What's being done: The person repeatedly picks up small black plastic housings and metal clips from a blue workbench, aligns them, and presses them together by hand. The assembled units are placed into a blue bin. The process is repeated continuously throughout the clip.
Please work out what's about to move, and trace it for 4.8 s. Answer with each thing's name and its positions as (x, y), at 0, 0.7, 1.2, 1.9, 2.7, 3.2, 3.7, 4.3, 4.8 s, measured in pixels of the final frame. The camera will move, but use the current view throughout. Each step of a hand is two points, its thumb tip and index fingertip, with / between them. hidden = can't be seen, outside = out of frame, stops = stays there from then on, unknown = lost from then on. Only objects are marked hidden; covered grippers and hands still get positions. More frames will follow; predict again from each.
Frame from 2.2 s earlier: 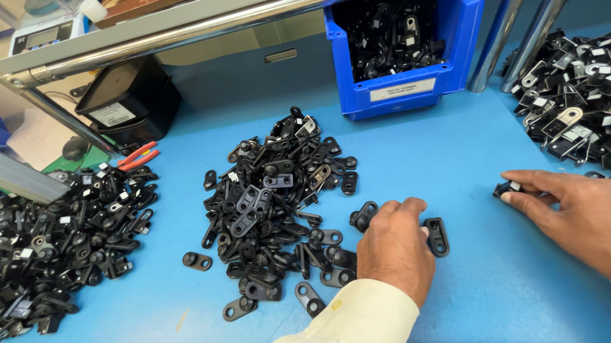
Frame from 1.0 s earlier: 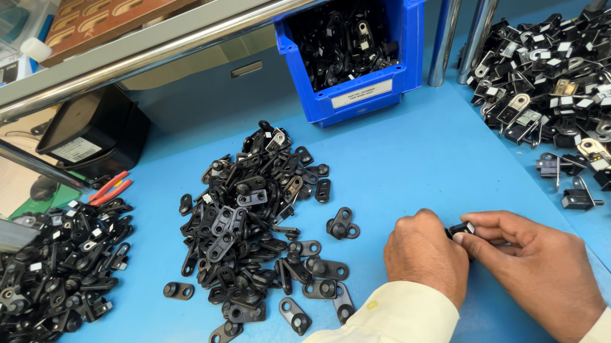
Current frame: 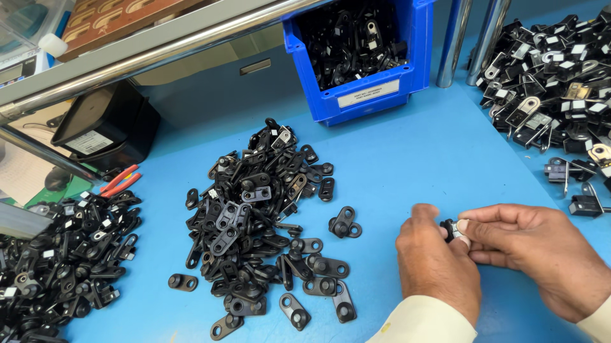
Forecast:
black oval plastic housing: (446, 230) (444, 224) (453, 228) (453, 237) (444, 226) (462, 228) (454, 224) (467, 222) (464, 220)
metal clip with black and white switch: (458, 232) (452, 228) (460, 228) (447, 232) (448, 223) (455, 226) (468, 224) stops
left hand: (457, 237)/(433, 208) (452, 241)/(435, 218) (470, 240)/(453, 217) (452, 244)/(441, 217) (461, 228)/(440, 213) (475, 230)/(433, 218) (462, 214)/(451, 213) (466, 212)/(457, 215) (455, 212)/(456, 215)
right hand: (472, 225)/(465, 224) (462, 221)/(460, 218) (475, 224)/(472, 243) (472, 248)/(459, 231) (473, 243)/(467, 251) (491, 230)/(482, 237) (488, 222)/(479, 226) (484, 222)/(472, 229) (503, 238)/(480, 239)

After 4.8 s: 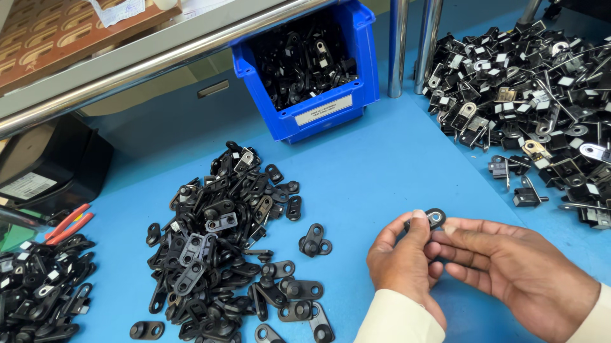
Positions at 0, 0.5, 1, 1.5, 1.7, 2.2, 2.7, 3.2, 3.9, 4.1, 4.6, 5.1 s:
black oval plastic housing: (428, 219) (441, 228) (443, 238) (437, 236) (429, 240) hidden hidden hidden hidden hidden hidden hidden
metal clip with black and white switch: (432, 219) (442, 230) (444, 234) (436, 229) (428, 234) hidden hidden hidden hidden hidden hidden hidden
black oval plastic housing: (312, 239) (312, 239) (312, 239) (312, 239) (312, 239) (312, 226) (349, 223) (383, 252) (393, 258) (395, 258) (432, 242) (431, 237)
metal clip with black and white switch: hidden hidden hidden hidden hidden hidden (475, 103) (435, 180) (447, 197) (441, 201) (449, 230) (444, 233)
left hand: (418, 213)/(420, 215) (423, 223)/(433, 230) (427, 227)/(435, 235) (431, 247)/(423, 231) (421, 251)/(415, 236) (334, 241)/(325, 225) (339, 238)/(346, 211) (382, 244)/(366, 224) (389, 249)/(384, 249) (388, 250)/(385, 255) (414, 235)/(416, 245) (418, 238)/(422, 245)
right hand: (463, 231)/(444, 235) (463, 230)/(453, 230) (460, 225)/(450, 234) (460, 221)/(457, 233) (448, 224)/(449, 230) (386, 127)/(385, 125) (459, 100)/(463, 85) (447, 183)/(451, 182) (452, 203)/(447, 181) (443, 209)/(441, 191) (459, 241)/(459, 221) (449, 246)/(448, 223)

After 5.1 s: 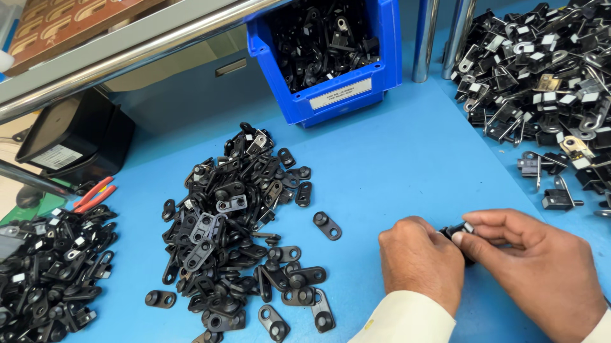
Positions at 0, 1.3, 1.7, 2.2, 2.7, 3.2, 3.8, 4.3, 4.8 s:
black oval plastic housing: (446, 235) (443, 221) (431, 217) (453, 224) (447, 237) (447, 243) (453, 245) (445, 229) (449, 228)
metal clip with black and white switch: (461, 231) (447, 219) (441, 220) (451, 229) (448, 239) (446, 243) (454, 248) (446, 228) (450, 227)
left hand: (433, 234)/(436, 242) (450, 242)/(432, 219) (446, 233)/(429, 208) (462, 240)/(443, 214) (454, 251)/(424, 225) (454, 256)/(430, 234) (454, 263)/(439, 250) (451, 244)/(432, 231) (454, 242)/(444, 234)
right hand: (466, 244)/(467, 220) (460, 215)/(456, 211) (469, 215)/(465, 222) (467, 223)/(466, 240) (463, 234)/(469, 255) (463, 229)/(458, 246) (478, 250)/(475, 252) (469, 237)/(460, 245) (472, 238)/(466, 247)

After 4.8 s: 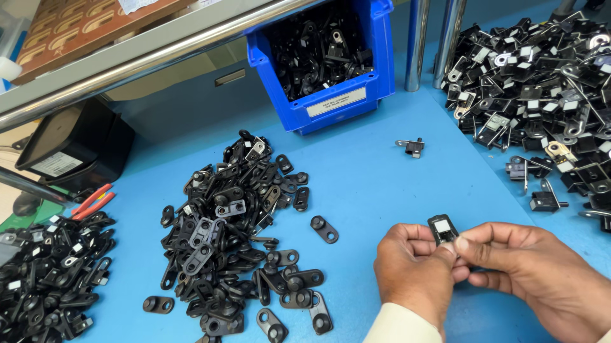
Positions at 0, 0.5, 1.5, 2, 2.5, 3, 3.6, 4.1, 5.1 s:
black oval plastic housing: (443, 232) (443, 234) (442, 220) (451, 224) (453, 233) (462, 234) (470, 240) (477, 233) (475, 231)
metal clip with black and white switch: (444, 231) (443, 233) (447, 224) (464, 231) (459, 236) (472, 236) (479, 240) (479, 231) (476, 230)
left hand: (448, 245)/(437, 238) (450, 252)/(417, 218) (432, 201)/(433, 208) (453, 214)/(443, 209) (444, 211)/(441, 221) (460, 226)/(448, 230) (481, 243)/(462, 248) (471, 232)/(463, 238) (447, 222)/(460, 232)
right hand: (466, 241)/(460, 250) (465, 242)/(463, 252) (475, 228)/(461, 233) (487, 226)/(472, 233) (484, 245)/(485, 229) (489, 240)/(482, 246) (507, 232)/(493, 235) (508, 245)/(502, 246) (501, 224)/(492, 241)

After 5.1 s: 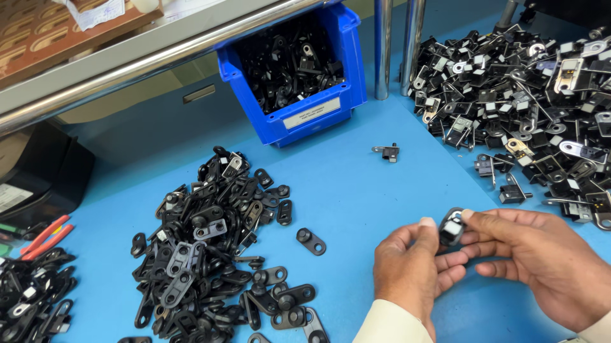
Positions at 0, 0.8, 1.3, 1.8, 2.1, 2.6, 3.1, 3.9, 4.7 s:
black oval plastic housing: (452, 227) (439, 232) (398, 210) hidden hidden hidden hidden hidden hidden
metal clip with black and white switch: (453, 226) (440, 229) (401, 206) hidden hidden hidden hidden hidden hidden
black oval plastic housing: (311, 241) (311, 241) (311, 241) (311, 241) (312, 231) (361, 226) (360, 231) (405, 234) (409, 227)
metal clip with black and white switch: (389, 152) (389, 152) (389, 152) (389, 144) (435, 174) (413, 186) (422, 200) (421, 227) (417, 226)
left hand: (426, 220)/(439, 228) (438, 242)/(429, 219) (396, 245)/(371, 217) (313, 253)/(309, 241) (321, 230)/(299, 222) (364, 220)/(353, 211) (358, 228)/(345, 223) (395, 234)/(398, 243) (411, 238)/(401, 235)
right hand: (474, 217)/(467, 235) (460, 215)/(452, 216) (407, 189)/(406, 192) (393, 138)/(384, 124) (444, 172)/(433, 166) (415, 198)/(406, 176) (429, 212)/(420, 189) (431, 240)/(428, 219) (420, 237)/(417, 219)

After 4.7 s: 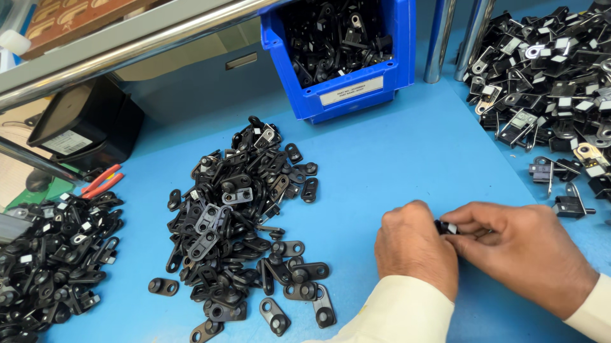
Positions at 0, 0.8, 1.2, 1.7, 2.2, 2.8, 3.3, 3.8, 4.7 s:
black oval plastic housing: (439, 227) (439, 223) (442, 223) (442, 222) (452, 218) (456, 217) (450, 211) (454, 207) (467, 207)
metal clip with black and white switch: (449, 228) (450, 228) (450, 227) (451, 223) (460, 217) (456, 221) (452, 212) (454, 206) (478, 208)
left hand: (439, 238)/(429, 233) (448, 247)/(430, 232) (439, 242)/(433, 229) (443, 247)/(435, 224) (459, 232)/(441, 216) (454, 231)/(446, 223) (454, 223)/(444, 215) (465, 216)/(451, 214) (474, 199)/(456, 196)
right hand: (450, 238)/(450, 219) (466, 221)/(457, 222) (467, 221)/(456, 220) (463, 216)/(454, 215) (476, 219)/(470, 234) (475, 233)/(476, 229) (472, 225)/(464, 233) (482, 216)/(473, 218) (487, 206)/(478, 211)

